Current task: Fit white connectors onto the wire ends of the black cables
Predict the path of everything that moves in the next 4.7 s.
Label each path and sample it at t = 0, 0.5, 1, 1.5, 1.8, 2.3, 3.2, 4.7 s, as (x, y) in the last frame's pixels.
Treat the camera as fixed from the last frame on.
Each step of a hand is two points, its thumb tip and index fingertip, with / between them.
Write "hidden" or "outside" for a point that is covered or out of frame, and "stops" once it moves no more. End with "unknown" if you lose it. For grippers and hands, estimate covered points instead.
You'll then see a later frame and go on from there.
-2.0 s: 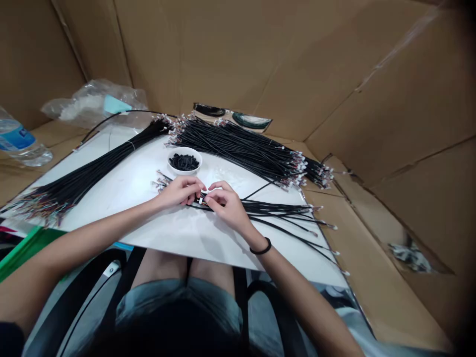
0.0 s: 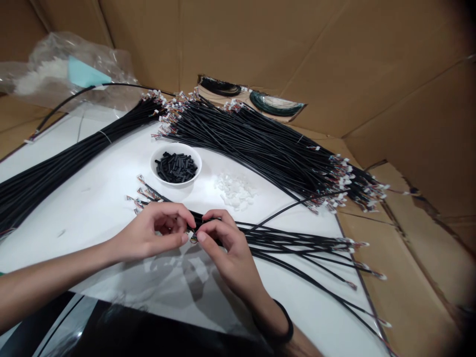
small white connector: (189, 235) (190, 235) (188, 236) (191, 236) (194, 242) (196, 251) (196, 244) (191, 231)
left hand: (192, 235)/(194, 231) (193, 231)/(189, 238) (190, 235)/(188, 226) (192, 237)/(188, 246) (190, 244)/(189, 249) (194, 252)/(197, 251) (192, 245)/(195, 244) (192, 231)/(186, 238)
right hand: (198, 233)/(196, 239) (196, 235)/(192, 236) (199, 232)/(191, 234) (200, 233)/(193, 232) (199, 233)/(192, 232) (199, 233)/(191, 232) (203, 230)/(193, 233) (208, 241)/(200, 235)

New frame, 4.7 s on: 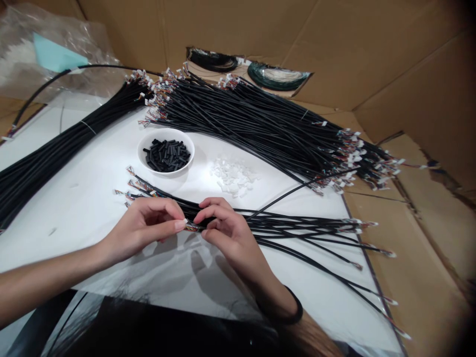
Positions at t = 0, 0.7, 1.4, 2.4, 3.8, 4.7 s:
small white connector: (184, 222) (187, 230) (187, 225) (191, 247) (191, 246) (186, 221)
black cable with coloured wire ends: (290, 191) (291, 192) (292, 193) (290, 193) (291, 201) (287, 201)
left hand: (184, 222)/(180, 230) (181, 231)/(190, 231) (183, 226)/(187, 224) (184, 249)/(190, 250) (181, 250)/(191, 253) (187, 222)/(185, 226)
right hand: (203, 232)/(194, 226) (197, 232)/(191, 229) (196, 222)/(193, 225) (196, 220)/(194, 226) (194, 244)/(202, 241) (196, 238)/(193, 234)

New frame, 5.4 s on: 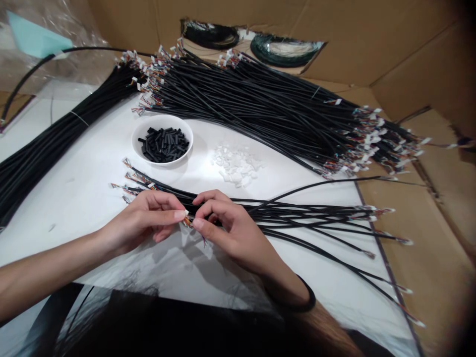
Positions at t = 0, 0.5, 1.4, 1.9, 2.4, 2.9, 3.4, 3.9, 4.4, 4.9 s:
small white connector: (186, 213) (183, 212) (186, 215) (187, 217) (187, 218) (185, 217) (188, 218) (188, 220) stops
black cable with coloured wire ends: (296, 190) (294, 190) (294, 193) (285, 196) (279, 196) (286, 194) (289, 194) (286, 195) stops
left hand: (189, 213)/(184, 219) (188, 211)/(182, 221) (189, 213)/(179, 225) (193, 222)/(182, 226) (192, 220)/(186, 226) (188, 213)/(185, 226) (189, 213)/(185, 230) (190, 220)/(181, 234) (189, 219)/(186, 234) (189, 232)/(198, 222)
right hand: (191, 223)/(194, 228) (198, 218)/(196, 227) (195, 228)/(188, 233) (195, 227)/(184, 228) (197, 228)/(180, 225) (195, 225)/(185, 228) (193, 227)/(184, 227) (193, 231)/(182, 229) (197, 228)/(185, 227) (201, 232)/(185, 230)

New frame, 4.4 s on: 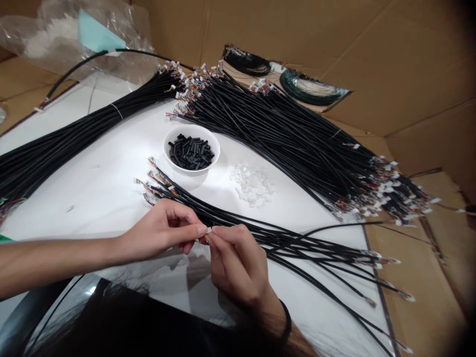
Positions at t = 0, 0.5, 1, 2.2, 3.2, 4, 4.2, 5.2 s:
small white connector: (208, 230) (210, 234) (209, 239) (209, 241) stops
black cable with coloured wire ends: (312, 231) (315, 232) (315, 234) (321, 231) (323, 234) stops
left hand: (209, 229)/(201, 243) (210, 243)/(219, 234) (209, 250)/(222, 239) (210, 250)/(221, 235) (212, 256)/(222, 238) (213, 255)/(221, 236) (210, 256)/(223, 240) (208, 251)/(226, 244)
right hand: (213, 240)/(203, 236) (217, 245)/(208, 240) (223, 257)/(203, 243) (217, 248)/(213, 253) (221, 253)/(211, 254) (222, 254)/(212, 252) (220, 254)/(209, 251) (218, 253)/(207, 261)

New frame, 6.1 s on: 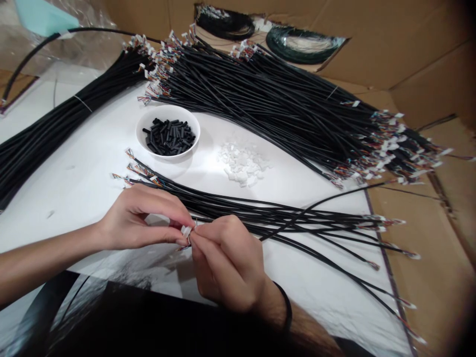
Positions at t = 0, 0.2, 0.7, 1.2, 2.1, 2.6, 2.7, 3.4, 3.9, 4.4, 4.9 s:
small white connector: (186, 230) (186, 231) (187, 227) (186, 226) (186, 227) (188, 230) (188, 230) (189, 228) (189, 225) (187, 222) (187, 217)
black cable with coloured wire ends: (306, 208) (305, 208) (305, 206) (303, 204) (301, 207) (299, 206) (299, 206) (311, 198) (307, 191) (309, 196) (320, 202)
left hand: (190, 238)/(207, 228) (190, 239)/(208, 225) (191, 239)/(200, 222) (186, 236)/(189, 224) (189, 239)/(190, 224) (192, 241)/(204, 227) (192, 240)/(204, 229) (190, 238)/(204, 223) (188, 235)/(199, 223) (188, 232)/(198, 222) (188, 223)/(194, 217)
right hand: (197, 238)/(189, 246) (197, 242)/(187, 247) (199, 231)/(191, 234) (197, 226)/(192, 234) (203, 230)/(195, 241) (202, 230)/(191, 241) (202, 229)/(191, 239) (203, 229)/(192, 238) (208, 228)/(191, 233) (206, 226)/(191, 230) (207, 233)/(198, 229)

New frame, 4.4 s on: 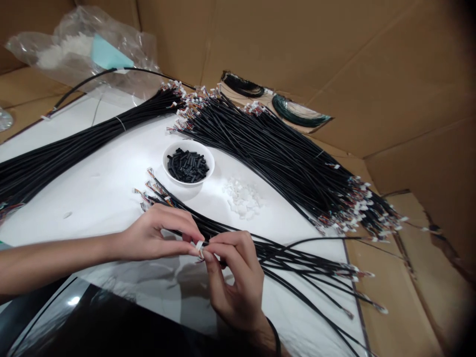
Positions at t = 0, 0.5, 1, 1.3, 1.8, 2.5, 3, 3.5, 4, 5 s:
small white connector: (199, 245) (198, 240) (198, 241) (198, 243) (198, 248) (199, 247) (198, 246) (197, 258) (199, 254) (199, 255)
black cable with coloured wire ends: (297, 242) (305, 249) (303, 250) (302, 250) (301, 250) (302, 257) (308, 254) stops
left hand: (198, 254)/(209, 246) (198, 246)/(205, 241) (197, 248)/(206, 243) (197, 250)/(204, 244) (198, 255)/(208, 250) (200, 253)/(207, 249) (198, 254)/(205, 248) (195, 267)/(207, 261) (197, 262)/(204, 252) (197, 261)/(205, 254)
right hand: (213, 251)/(203, 253) (214, 257)/(210, 253) (209, 253)/(203, 255) (209, 252)/(204, 256) (212, 244)/(209, 252) (210, 253)/(202, 271) (206, 255)/(212, 265) (205, 257)/(211, 267) (205, 259)/(204, 273) (207, 259)/(202, 277)

